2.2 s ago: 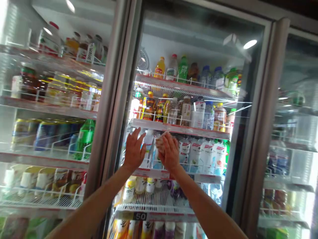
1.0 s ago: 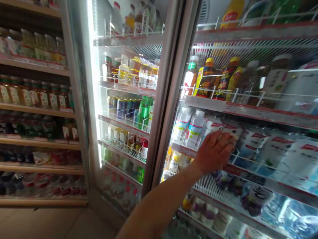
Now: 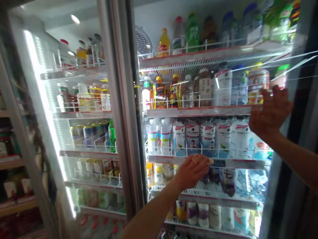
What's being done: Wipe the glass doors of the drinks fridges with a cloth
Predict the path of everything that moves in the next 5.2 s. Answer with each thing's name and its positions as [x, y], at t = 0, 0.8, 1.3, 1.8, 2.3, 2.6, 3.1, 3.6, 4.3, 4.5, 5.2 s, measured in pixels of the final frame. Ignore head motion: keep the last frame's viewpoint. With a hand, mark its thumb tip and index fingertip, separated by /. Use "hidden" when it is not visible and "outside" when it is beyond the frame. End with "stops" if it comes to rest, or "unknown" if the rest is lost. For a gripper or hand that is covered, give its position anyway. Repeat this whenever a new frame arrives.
small whitish cloth: [207, 162] [166, 119] [185, 113] [212, 117] [220, 109] [194, 73] [202, 75] [227, 82] [209, 57] [258, 76] [231, 145]
left hand: [199, 167]/[204, 161] [174, 134]/[177, 125] [190, 125]/[194, 116] [211, 127]/[217, 118] [217, 119]/[225, 110] [199, 88]/[203, 75] [206, 90]/[210, 79] [228, 93]/[235, 82] [222, 69]/[223, 55] [259, 86]/[268, 73] [238, 155]/[241, 147]

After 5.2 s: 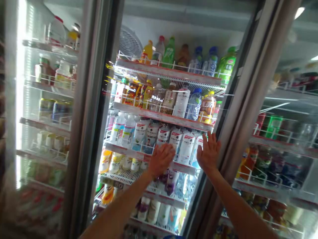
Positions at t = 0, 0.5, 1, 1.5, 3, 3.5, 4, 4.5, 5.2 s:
small whitish cloth: [168, 149] [166, 161] [147, 162] [145, 160] [142, 147] [159, 149] [159, 136] [149, 125] [162, 133]
left hand: [170, 158]/[174, 152] [165, 170]/[169, 164] [145, 170]/[149, 164] [143, 167]/[146, 160] [142, 155]/[143, 145] [156, 157]/[160, 149] [158, 145]/[160, 136] [153, 134]/[153, 125] [160, 140]/[163, 131]
right hand: [199, 145]/[203, 134] [198, 150]/[202, 140] [181, 160]/[183, 150] stops

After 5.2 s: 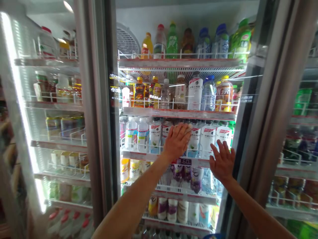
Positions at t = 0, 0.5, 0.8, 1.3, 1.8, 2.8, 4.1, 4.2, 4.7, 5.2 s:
small whitish cloth: [183, 131] [183, 131] [132, 117] [148, 118] [191, 127] [209, 178] [185, 77] [196, 101] [185, 122] [172, 121]
left hand: [182, 138]/[185, 128] [183, 139]/[186, 129] [142, 117]/[136, 109] [160, 126]/[158, 115] [193, 137]/[198, 129] [205, 184]/[214, 181] [197, 90]/[196, 78] [202, 114]/[204, 102] [188, 125]/[183, 112] [169, 140]/[157, 125]

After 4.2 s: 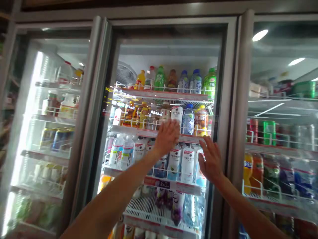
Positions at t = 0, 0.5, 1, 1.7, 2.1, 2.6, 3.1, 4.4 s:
small whitish cloth: [171, 126] [160, 144] [148, 143] [177, 163] [182, 207] [174, 216] [160, 221] [111, 198]
left hand: [176, 137]/[178, 128] [164, 147]/[158, 135] [146, 160]/[136, 145] [131, 175]/[131, 162] [129, 189]/[129, 175] [126, 205]/[131, 187] [126, 227]/[132, 205] [84, 223]/[95, 201]
right hand: [200, 154]/[201, 141] [171, 172]/[166, 161] [148, 153]/[145, 143] [181, 171]/[174, 165] [190, 212]/[178, 203] [182, 225]/[170, 217] [170, 231]/[159, 225] [112, 213]/[104, 207]

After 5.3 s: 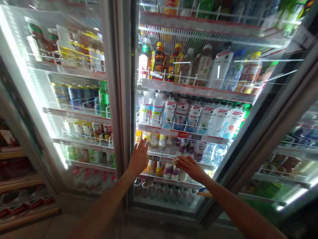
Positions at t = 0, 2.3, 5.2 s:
small whitish cloth: [177, 161] [223, 135] [158, 47]
right hand: [185, 164]/[177, 162] [220, 140]/[220, 129] [160, 63]/[153, 50]

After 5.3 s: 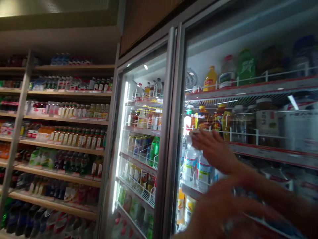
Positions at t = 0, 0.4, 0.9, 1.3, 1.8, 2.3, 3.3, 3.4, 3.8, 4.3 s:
small whitish cloth: [194, 137] [212, 122] [182, 137] [202, 112] [265, 136] outside outside [260, 187] outside outside
right hand: [203, 145]/[193, 138] [216, 134]/[206, 124] [188, 147]/[180, 142] [202, 129]/[194, 120] [254, 153]/[251, 138] outside outside [270, 203]/[260, 183] [312, 221]/outside outside

